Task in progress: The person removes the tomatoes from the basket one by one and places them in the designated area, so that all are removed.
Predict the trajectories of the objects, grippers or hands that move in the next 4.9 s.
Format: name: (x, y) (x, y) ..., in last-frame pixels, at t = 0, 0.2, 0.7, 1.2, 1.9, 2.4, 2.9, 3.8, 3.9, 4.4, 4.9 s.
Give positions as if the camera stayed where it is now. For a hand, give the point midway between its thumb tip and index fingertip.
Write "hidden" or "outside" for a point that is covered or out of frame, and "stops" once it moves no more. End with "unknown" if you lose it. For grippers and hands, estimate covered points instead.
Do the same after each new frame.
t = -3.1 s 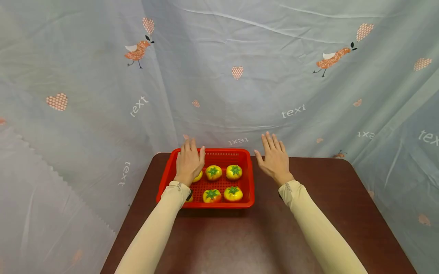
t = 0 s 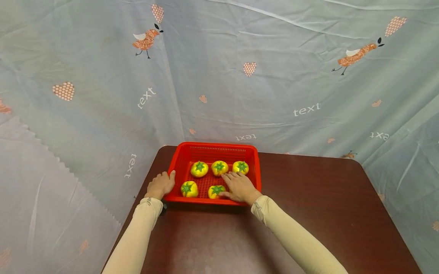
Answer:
yellow-red tomato: (217, 192) (217, 192) (217, 192) (216, 193) (215, 192) (217, 186) (226, 164) (266, 149) (268, 153) (272, 167) (269, 175)
right hand: (211, 183) (210, 184) (209, 186) (210, 191) (208, 191) (210, 184) (219, 163) (258, 149) (261, 152) (264, 167) (262, 174)

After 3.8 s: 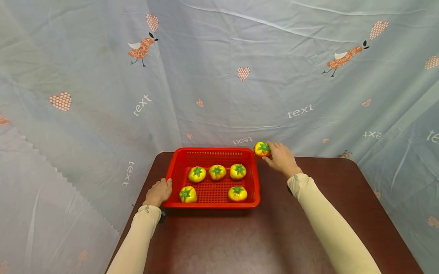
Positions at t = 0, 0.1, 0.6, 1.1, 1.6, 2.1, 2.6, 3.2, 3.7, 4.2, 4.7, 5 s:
yellow-red tomato: (262, 150) (264, 154) (269, 167) (267, 176) stops
right hand: (255, 150) (258, 154) (261, 168) (259, 175) (260, 177) (261, 178) (259, 176) (258, 175) (253, 167) (243, 161) (237, 164) (233, 169)

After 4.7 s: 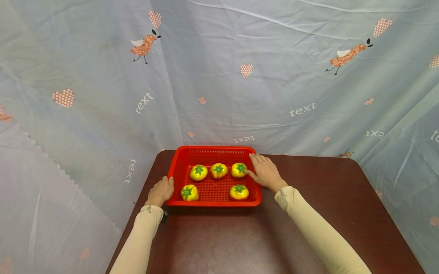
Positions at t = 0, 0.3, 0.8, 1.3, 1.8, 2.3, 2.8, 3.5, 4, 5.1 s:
yellow-red tomato: (239, 193) (239, 193) (239, 193) (239, 193) (239, 193) (238, 193) (238, 192) (238, 182) (243, 171) (280, 157)
right hand: (239, 163) (235, 167) (232, 171) (230, 175) (228, 187) (229, 192) (228, 191) (229, 181) (233, 170) (270, 157)

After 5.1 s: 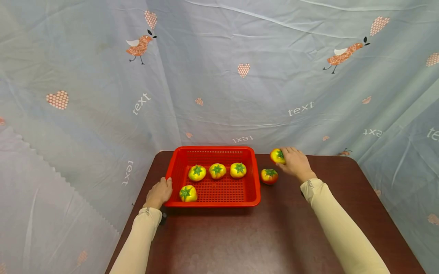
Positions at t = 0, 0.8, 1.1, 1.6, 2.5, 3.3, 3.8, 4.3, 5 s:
yellow-red tomato: (279, 157) (291, 174) stops
right hand: (268, 156) (282, 173) (281, 176) (281, 177) (281, 176) (271, 160) (258, 150) (233, 144) (205, 162)

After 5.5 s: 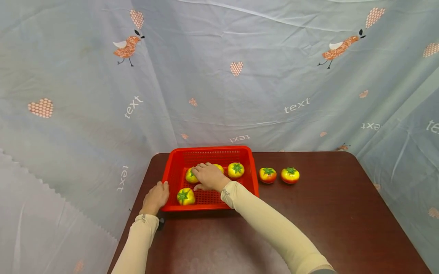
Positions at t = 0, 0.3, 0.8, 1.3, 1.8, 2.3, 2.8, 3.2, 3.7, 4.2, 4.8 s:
yellow-red tomato: (186, 197) (186, 197) (186, 197) (184, 196) (185, 197) (184, 196) (183, 192) (185, 184) (203, 171) (228, 158) (280, 149)
right hand: (184, 179) (178, 186) (173, 195) (173, 196) (174, 197) (173, 196) (171, 191) (174, 183) (190, 169) (216, 155) (267, 147)

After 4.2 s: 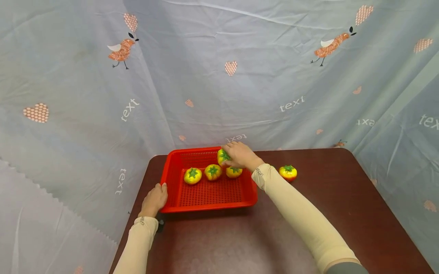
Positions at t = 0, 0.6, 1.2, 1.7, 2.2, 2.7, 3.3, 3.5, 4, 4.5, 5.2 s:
yellow-red tomato: (225, 158) (276, 147) (309, 171) (308, 174) stops
right hand: (213, 155) (264, 145) (297, 166) (296, 170) (297, 170) (296, 170) (295, 169) (295, 169) (292, 158) (274, 146) (240, 148)

